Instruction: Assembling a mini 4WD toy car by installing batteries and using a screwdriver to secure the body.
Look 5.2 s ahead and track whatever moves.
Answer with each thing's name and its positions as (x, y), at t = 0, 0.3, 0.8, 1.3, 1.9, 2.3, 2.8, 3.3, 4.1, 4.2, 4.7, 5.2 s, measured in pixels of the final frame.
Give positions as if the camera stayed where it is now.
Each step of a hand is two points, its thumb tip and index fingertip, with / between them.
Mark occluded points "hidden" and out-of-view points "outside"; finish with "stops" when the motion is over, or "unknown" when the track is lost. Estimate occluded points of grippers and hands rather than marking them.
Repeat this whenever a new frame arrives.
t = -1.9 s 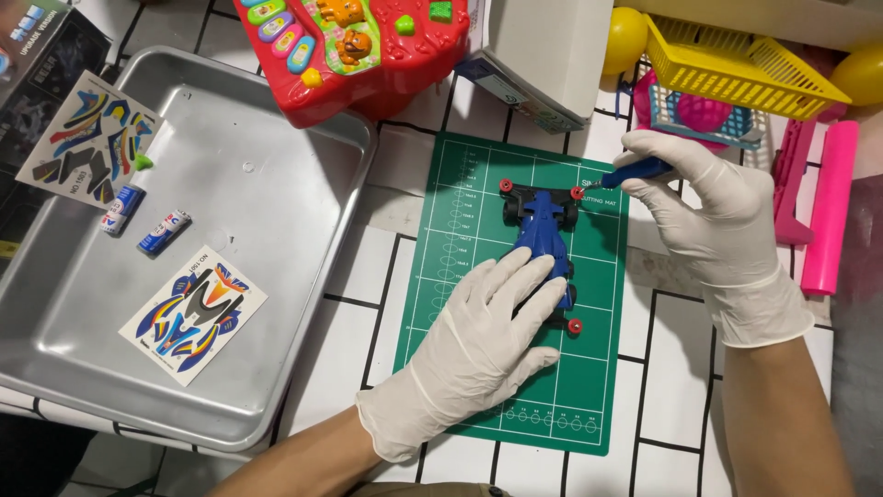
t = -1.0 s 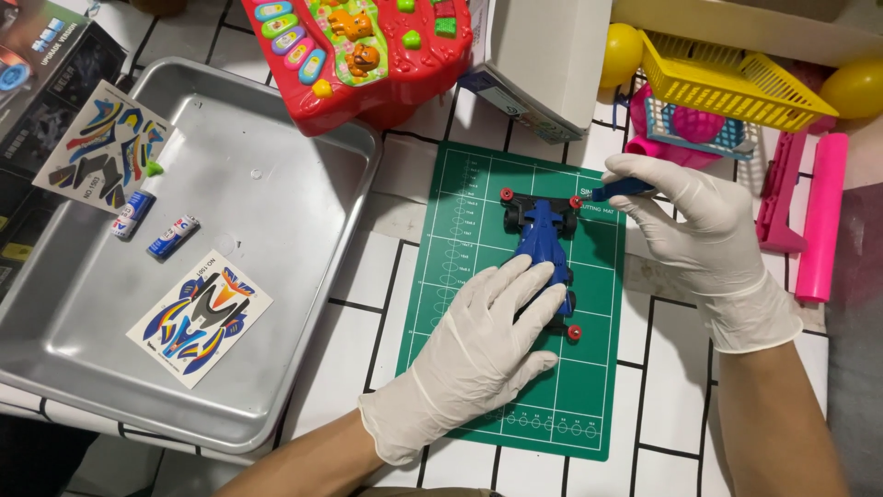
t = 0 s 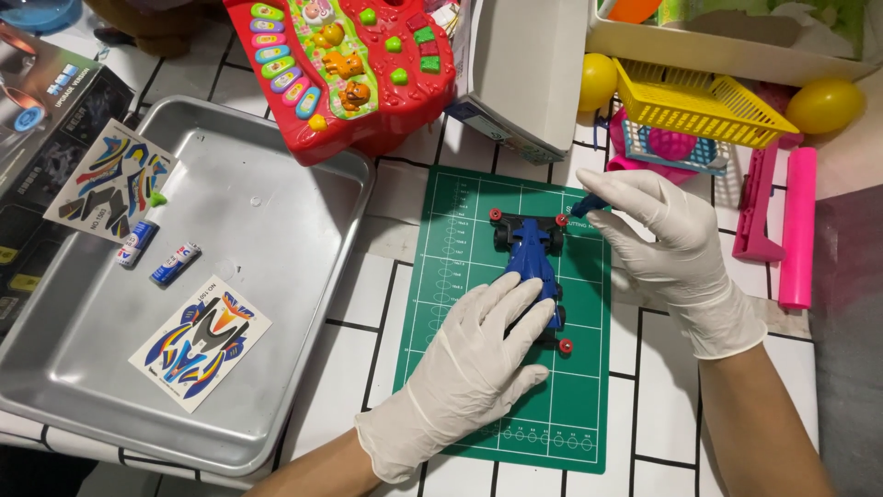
blue-handled screwdriver: (588, 206) (586, 214) (602, 215) (568, 291) (581, 278) (571, 296) (548, 320) (558, 320) (607, 197) (605, 197) (600, 199) (593, 202)
left hand: (550, 368)/(548, 304) (552, 368)/(547, 303) (550, 353)/(540, 288) (526, 329)/(512, 305) (522, 336)/(500, 295) (520, 339)/(498, 292) (515, 330)/(499, 295) (518, 329)/(501, 293) (546, 365)/(540, 298) stops
right hand: (591, 211)/(587, 177) (594, 213)/(585, 186) (622, 196)/(623, 186) (595, 286)/(608, 268) (574, 297)/(599, 228) (564, 318)/(586, 254) (542, 335)/(538, 299) (556, 333)/(566, 291) (603, 201)/(612, 165) (599, 203)/(608, 167) (596, 203)/(603, 167) (592, 208)/(598, 172)

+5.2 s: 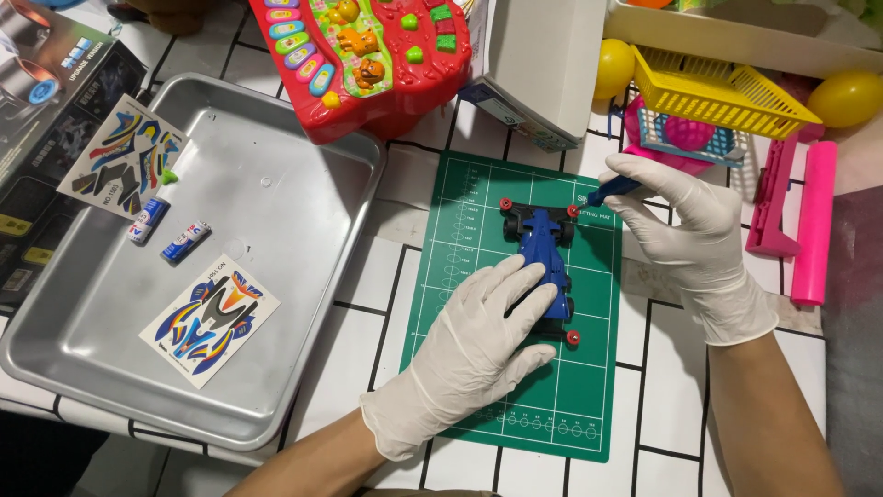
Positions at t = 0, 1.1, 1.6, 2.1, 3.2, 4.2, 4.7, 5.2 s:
blue-handled screwdriver: (610, 189) (605, 194) (603, 193) (605, 193) (604, 196) (539, 176) (578, 180) (629, 176)
left hand: (557, 348)/(551, 286) (554, 347)/(550, 287) (555, 347)/(551, 290) (554, 346)/(551, 289) (554, 346)/(551, 288) (553, 348)/(551, 291) (237, 195)/(238, 159) (203, 111)/(191, 102)
right hand: (608, 195)/(616, 158) (602, 193)/(603, 167) (603, 194)/(603, 160) (598, 199)/(606, 159) (591, 201)/(602, 159) (564, 210)/(549, 188) (591, 191)/(592, 190) (644, 196)/(637, 148)

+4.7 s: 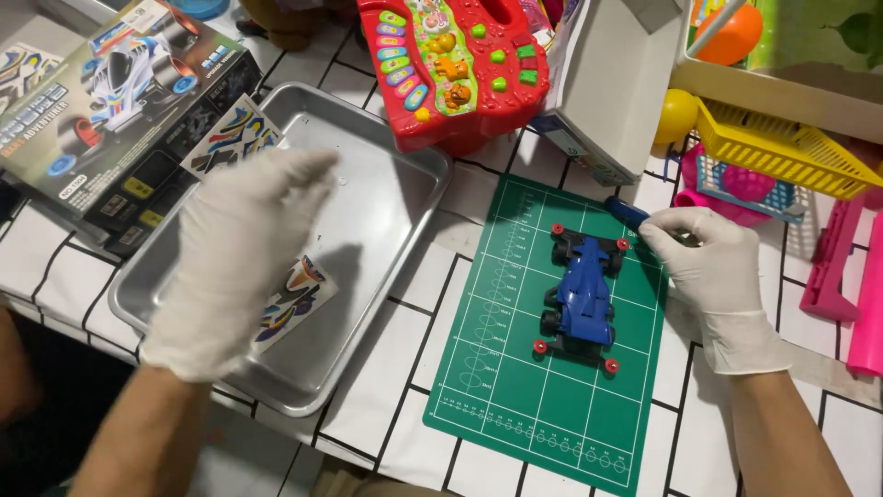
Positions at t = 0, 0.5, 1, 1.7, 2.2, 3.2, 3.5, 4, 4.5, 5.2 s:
blue-handled screwdriver: (632, 215) (684, 217) (806, 225) (708, 352) (664, 341) (661, 331) (669, 230) (592, 195) (583, 199) (582, 199)
left hand: (333, 186)/(340, 155) (298, 116)/(290, 107) (301, 115)/(291, 107) (553, 316)/(551, 233) (555, 319)/(559, 237) (551, 319)/(553, 251) (572, 327)/(572, 278) (585, 377)/(587, 305) stops
right hand: (644, 227)/(645, 226) (697, 238)/(695, 191) (761, 244)/(856, 160) (693, 370)/(729, 322) (651, 353)/(669, 306) (660, 344)/(659, 291) (667, 233)/(685, 180) (590, 201)/(592, 165) (580, 205)/(582, 170) (578, 206)/(578, 173)

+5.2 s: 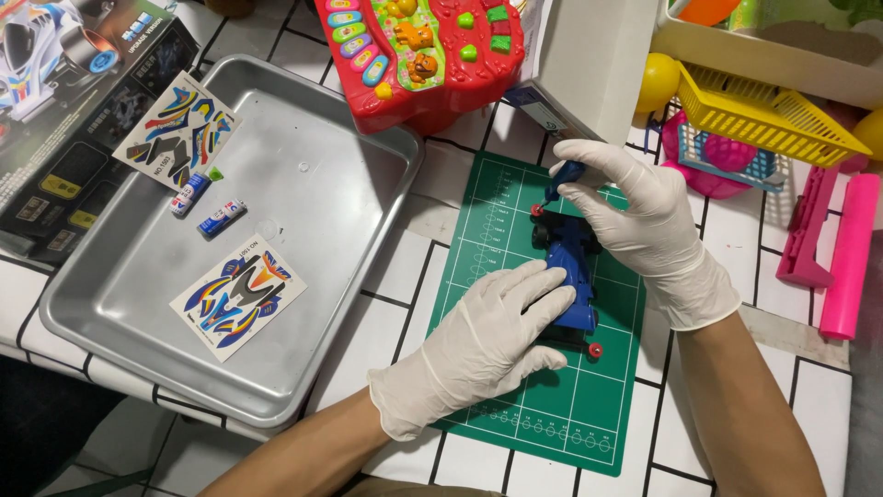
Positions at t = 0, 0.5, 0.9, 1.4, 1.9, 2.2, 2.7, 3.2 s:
blue-handled screwdriver: (563, 178) (562, 179) (562, 188) (544, 201) stops
right hand: (559, 186)/(559, 149) (553, 189)/(560, 152) (544, 202)/(562, 175) (549, 189)/(534, 167) (549, 192)/(534, 174) (540, 197)/(535, 170) (548, 189)/(533, 171) (549, 194)/(533, 173)

